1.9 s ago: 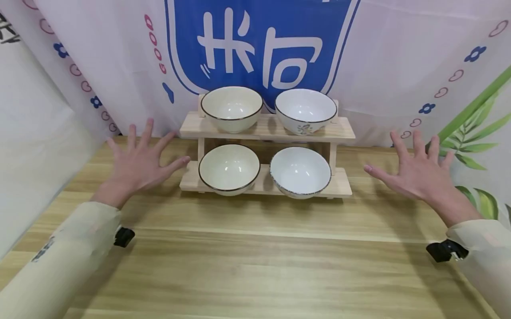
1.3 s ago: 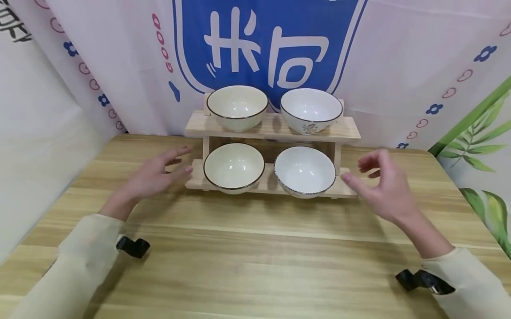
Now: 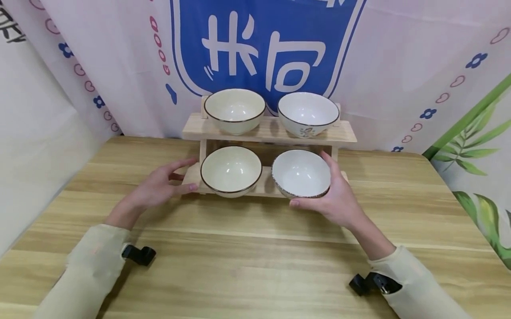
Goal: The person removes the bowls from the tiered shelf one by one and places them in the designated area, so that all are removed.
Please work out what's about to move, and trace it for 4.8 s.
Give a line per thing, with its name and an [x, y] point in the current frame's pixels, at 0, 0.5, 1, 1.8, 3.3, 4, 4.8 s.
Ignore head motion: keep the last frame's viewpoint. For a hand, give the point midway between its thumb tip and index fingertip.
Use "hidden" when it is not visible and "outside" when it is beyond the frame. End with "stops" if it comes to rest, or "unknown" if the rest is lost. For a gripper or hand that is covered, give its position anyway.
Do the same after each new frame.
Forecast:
white bowl with speckled rim: [301, 175] [301, 174] [301, 175] [309, 179] [275, 226] [238, 238] [206, 243]
right hand: [302, 173] [301, 172] [301, 172] [307, 175] [275, 220] [239, 231] [210, 232]

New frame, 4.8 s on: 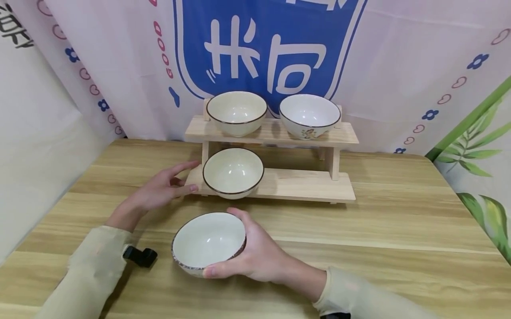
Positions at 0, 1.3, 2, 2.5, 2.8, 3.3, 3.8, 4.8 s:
white bowl with speckled rim: [208, 244] [190, 238] [194, 243] stops
right hand: [212, 233] [193, 229] [197, 236] [194, 232] [192, 230] [195, 218] [233, 173] [243, 169]

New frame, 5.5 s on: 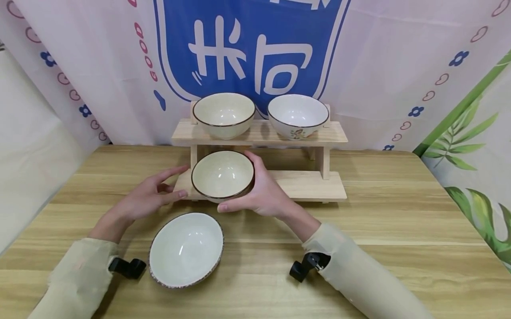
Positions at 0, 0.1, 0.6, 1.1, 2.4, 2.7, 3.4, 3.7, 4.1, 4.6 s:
cream bowl with brown rim: [223, 176] [223, 176] [222, 177] [222, 176] [241, 187] [247, 196] [263, 226] [262, 235] [260, 242] [260, 244]

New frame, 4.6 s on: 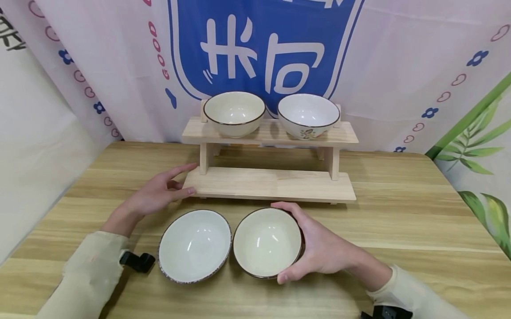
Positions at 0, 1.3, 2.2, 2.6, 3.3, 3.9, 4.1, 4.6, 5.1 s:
right hand: [267, 238] [268, 243] [293, 192] [321, 157] [325, 121] [314, 115] [312, 113] stops

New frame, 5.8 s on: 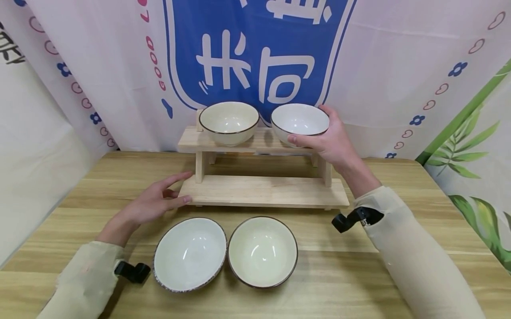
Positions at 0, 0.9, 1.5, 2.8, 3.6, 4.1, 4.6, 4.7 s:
white bowl with flower print: [300, 124] [310, 131] [320, 145] [336, 191] [338, 225] [335, 239] [333, 247] [334, 247]
right hand: [298, 120] [308, 128] [318, 141] [334, 190] [338, 220] [335, 231] [333, 239] [334, 240]

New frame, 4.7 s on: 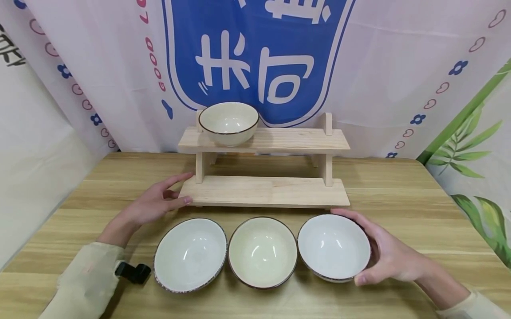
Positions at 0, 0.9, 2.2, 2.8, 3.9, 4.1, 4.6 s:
white bowl with flower print: [334, 247] [334, 252] [327, 256] stops
right hand: [334, 240] [335, 249] [289, 145] [250, 129] [229, 117] stops

